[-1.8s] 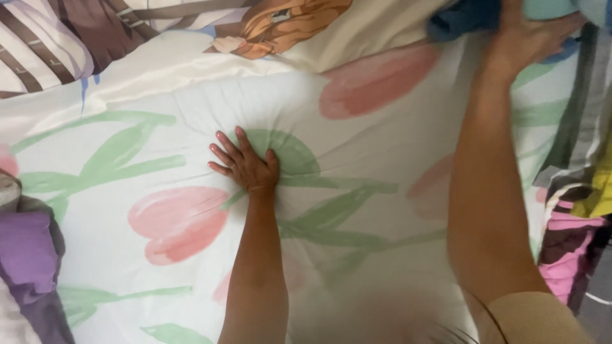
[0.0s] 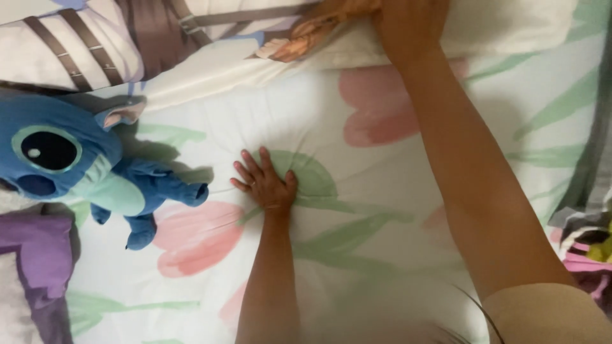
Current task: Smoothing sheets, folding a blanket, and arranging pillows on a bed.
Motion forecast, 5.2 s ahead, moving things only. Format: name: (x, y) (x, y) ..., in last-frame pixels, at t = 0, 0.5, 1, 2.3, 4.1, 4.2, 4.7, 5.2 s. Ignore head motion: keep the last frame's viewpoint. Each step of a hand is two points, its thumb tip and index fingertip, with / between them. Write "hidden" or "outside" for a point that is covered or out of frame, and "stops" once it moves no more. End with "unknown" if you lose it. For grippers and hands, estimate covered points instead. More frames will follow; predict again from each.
long anime-print body pillow: hidden (222, 25) (265, 34) (277, 44) hidden hidden (253, 55) (253, 55)
left hand: (292, 168)/(262, 148) (295, 165)/(266, 143) (302, 162)/(276, 140) (301, 171)/(274, 150) (302, 179)/(276, 161) stops

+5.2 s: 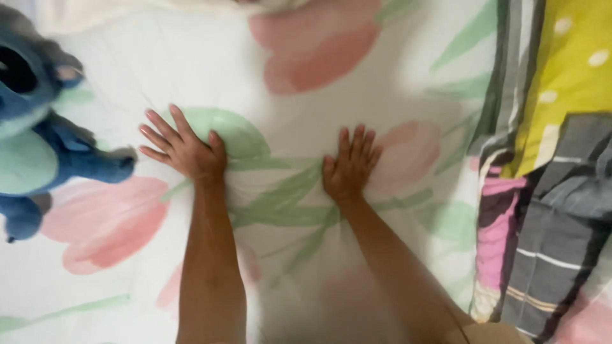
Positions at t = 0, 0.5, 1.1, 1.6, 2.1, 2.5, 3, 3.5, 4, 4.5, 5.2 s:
white tulip-print bedsheet: (282, 191) (280, 201) (248, 240) (239, 255) (231, 300) (271, 299) (303, 304) (317, 305) (319, 340) (257, 329) outside
left hand: (209, 126)/(170, 105) (246, 152)/(209, 133) (284, 302)/(268, 281) outside outside outside outside outside/(355, 341) outside outside outside
right hand: (328, 155)/(347, 129) (333, 142)/(349, 119) (309, 299)/(311, 277) outside outside outside (447, 332)/(467, 326) (469, 328)/(467, 325) outside/(439, 338) outside outside

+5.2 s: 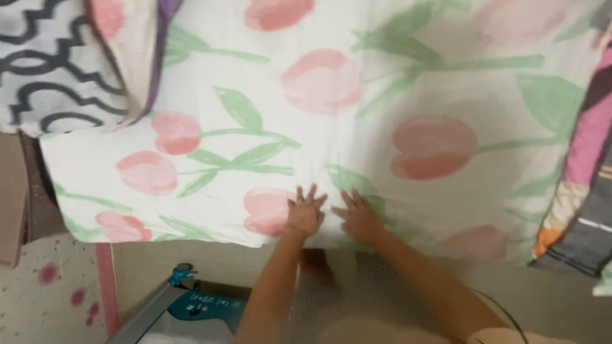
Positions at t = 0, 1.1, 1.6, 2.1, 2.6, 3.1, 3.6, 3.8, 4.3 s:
white tulip-print bedsheet: (335, 91) (305, 50) (277, 23) (277, 23) (277, 23) (277, 23) (298, 77) (305, 94) (282, 124)
left hand: (323, 214)/(325, 193) (261, 110)/(246, 93) (276, 60)/(260, 41) (286, 99)/(274, 84) (292, 119)/(281, 104) (291, 125)/(279, 109) (279, 101)/(267, 81) (275, 80)/(262, 61) (275, 170)/(270, 149)
right hand: (343, 224)/(334, 204) (310, 108)/(307, 99) outside outside outside (289, 50)/(296, 20) (282, 109)/(281, 84) (282, 123)/(282, 99) (282, 196)/(276, 175)

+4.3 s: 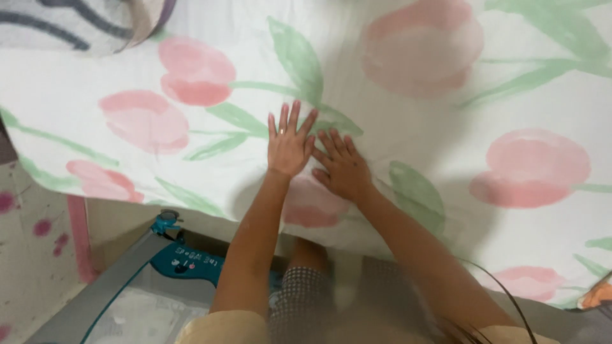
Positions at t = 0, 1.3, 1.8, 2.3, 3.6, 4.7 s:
white tulip-print bedsheet: (373, 86) (391, 165) (502, 156) outside outside outside
left hand: (314, 136)/(314, 108) (295, 259)/(290, 240) (350, 283)/(355, 259) (346, 275)/(354, 265) (462, 304)/(486, 298) (521, 250)/(531, 204)
right hand: (315, 171)/(314, 143) (375, 262)/(371, 247) (441, 302)/(445, 280) (441, 322)/(445, 321) (607, 323)/outside outside

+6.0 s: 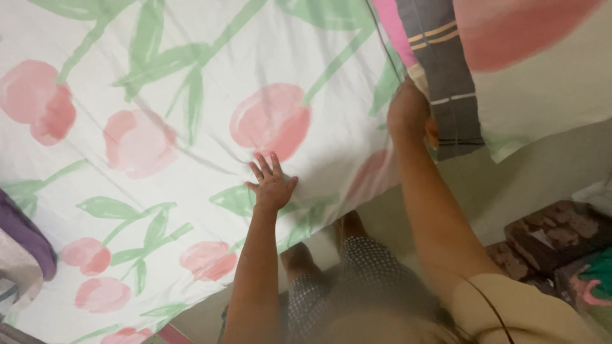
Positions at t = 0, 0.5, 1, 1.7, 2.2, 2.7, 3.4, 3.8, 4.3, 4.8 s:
white tulip-print bedsheet: (182, 119) (184, 120) (185, 127) (183, 153) (181, 167) (175, 191) (167, 210) (160, 205) (170, 196) (191, 189)
left hand: (297, 180)/(270, 152) (297, 179)/(270, 153) (296, 180)/(270, 153) (290, 187)/(265, 161) (274, 191)/(255, 168) (236, 245)/(210, 240) (206, 232)/(182, 227) (215, 226)/(188, 223) (213, 221)/(187, 218) (222, 217)/(194, 215)
right hand: (405, 78)/(404, 83) (408, 75)/(404, 77) (368, 79)/(383, 59) (294, 129)/(290, 104) (315, 132)/(328, 109) (316, 180)/(323, 156) (244, 173)/(242, 152) (179, 192)/(169, 170) (250, 133)/(254, 111) (260, 172)/(273, 152)

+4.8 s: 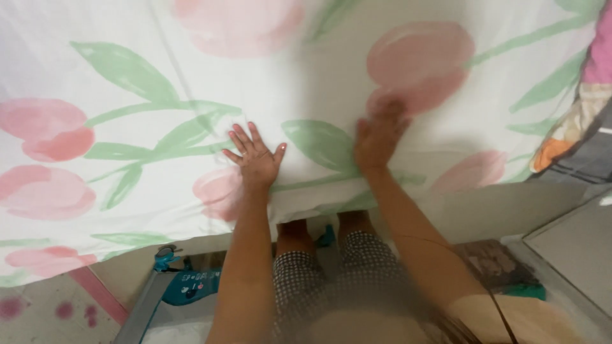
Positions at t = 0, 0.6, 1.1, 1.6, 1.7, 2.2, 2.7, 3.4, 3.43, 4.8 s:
white tulip-print bedsheet: (273, 91) (294, 100) (272, 103) (257, 104) (251, 108) (219, 127) (208, 126) (213, 107) (211, 109) (180, 147)
left hand: (285, 145)/(248, 124) (291, 143)/(256, 123) (314, 210)/(316, 189) (308, 215)/(311, 206) (309, 216)/(310, 208) (229, 216)/(217, 207) (213, 218)/(212, 211) (213, 238)/(210, 228) (212, 239)/(209, 230) (153, 249)/(153, 245)
right hand: (375, 119)/(405, 105) (437, 152)/(469, 149) (367, 199)/(363, 175) (372, 199)/(365, 195) (369, 200)/(363, 195) (271, 209)/(261, 198) (254, 202)/(249, 197) (260, 225)/(254, 217) (263, 225)/(257, 217) (211, 245)/(205, 236)

